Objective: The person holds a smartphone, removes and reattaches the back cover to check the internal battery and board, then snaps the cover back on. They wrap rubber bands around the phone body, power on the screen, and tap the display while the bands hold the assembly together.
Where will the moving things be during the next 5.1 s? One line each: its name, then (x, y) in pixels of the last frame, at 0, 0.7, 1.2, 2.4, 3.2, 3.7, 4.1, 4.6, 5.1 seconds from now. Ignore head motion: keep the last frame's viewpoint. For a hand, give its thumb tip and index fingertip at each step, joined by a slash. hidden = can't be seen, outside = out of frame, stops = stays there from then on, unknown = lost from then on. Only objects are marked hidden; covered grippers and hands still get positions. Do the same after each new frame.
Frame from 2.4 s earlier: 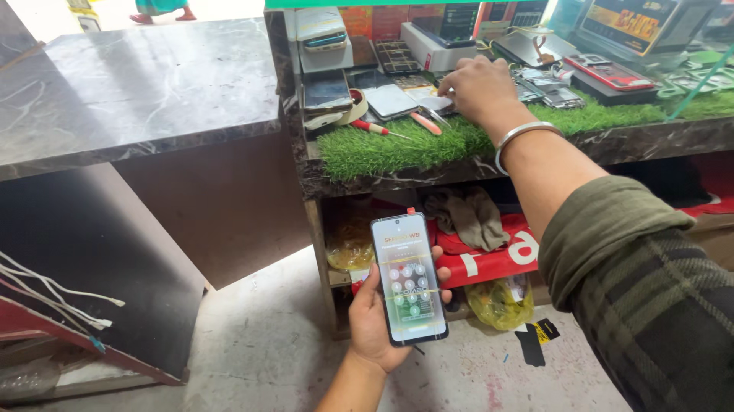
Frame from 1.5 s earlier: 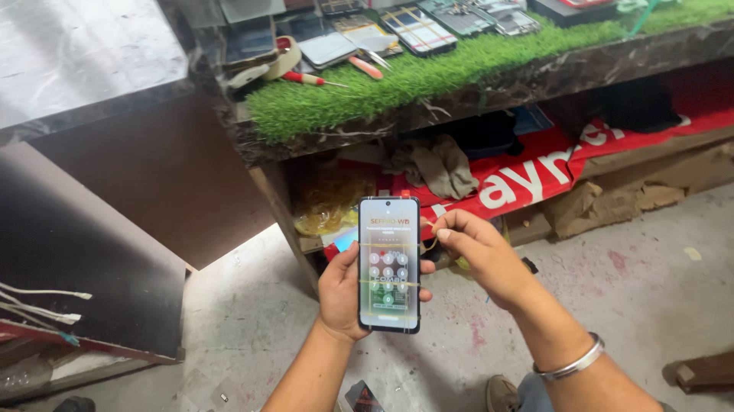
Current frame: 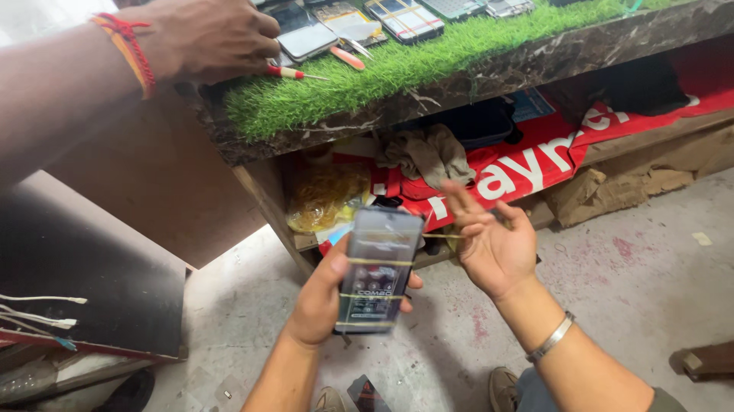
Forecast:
smartphone with keypad lock screen: (377, 271) (418, 290) (409, 314) (382, 277) (371, 254) (366, 249) (365, 243) (365, 242) (394, 267)
yellow rubber band: (438, 236) (426, 281) (422, 301) (386, 259) (368, 234) (359, 227) (356, 222) (357, 221) (393, 247)
yellow rubber band: hidden hidden hidden hidden hidden hidden hidden (410, 94) (424, 244)
white paper slip: (358, 31) (358, 31) (358, 31) (358, 31) (358, 31) (358, 31) (373, 14) (392, 21) (392, 21)
left hand: (348, 257)/(388, 223) (403, 299)/(418, 281) (408, 302)/(427, 295) (355, 244)/(402, 235) (335, 236)/(384, 215) (349, 237)/(376, 216) (351, 234)/(371, 209) (362, 235)/(363, 208) (391, 260)/(395, 219)
right hand: (504, 205)/(454, 183) (447, 244)/(436, 244) (429, 267)/(440, 278) (430, 246)/(438, 239) (448, 160)/(446, 159) (399, 20)/(389, 21) outside/(414, 1) (445, 85)/(441, 92) (431, 235)/(426, 239)

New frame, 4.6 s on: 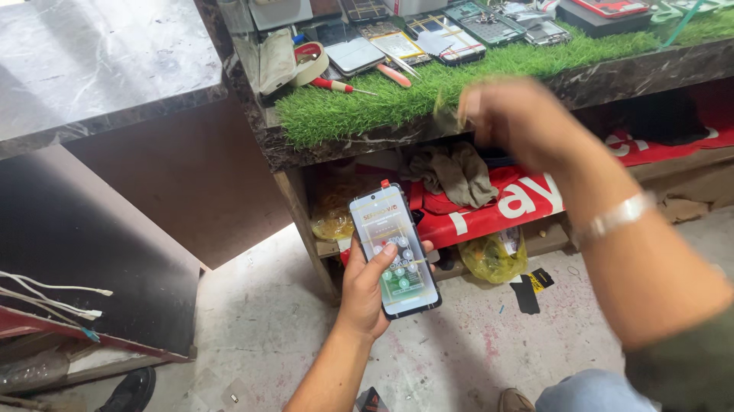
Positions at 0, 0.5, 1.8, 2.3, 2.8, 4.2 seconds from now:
smartphone with keypad lock screen: (395, 251) (423, 277) (447, 272) (414, 254) (405, 253) (389, 267)
yellow rubber band: (388, 230) (422, 258) hidden hidden hidden hidden
yellow rubber band: (445, 112) (449, 256) (458, 269) (412, 237) (394, 226) (377, 243)
left hand: (393, 244)/(394, 218) (421, 270)/(424, 231) (435, 279)/(428, 270) (404, 260)/(404, 239) (369, 236)/(385, 229) (327, 239)/(385, 215)
right hand: (481, 105)/(475, 111) (457, 248)/(451, 252) (449, 310)/(441, 253) (424, 283)/(439, 249) (416, 280)/(414, 260) (423, 274)/(397, 271)

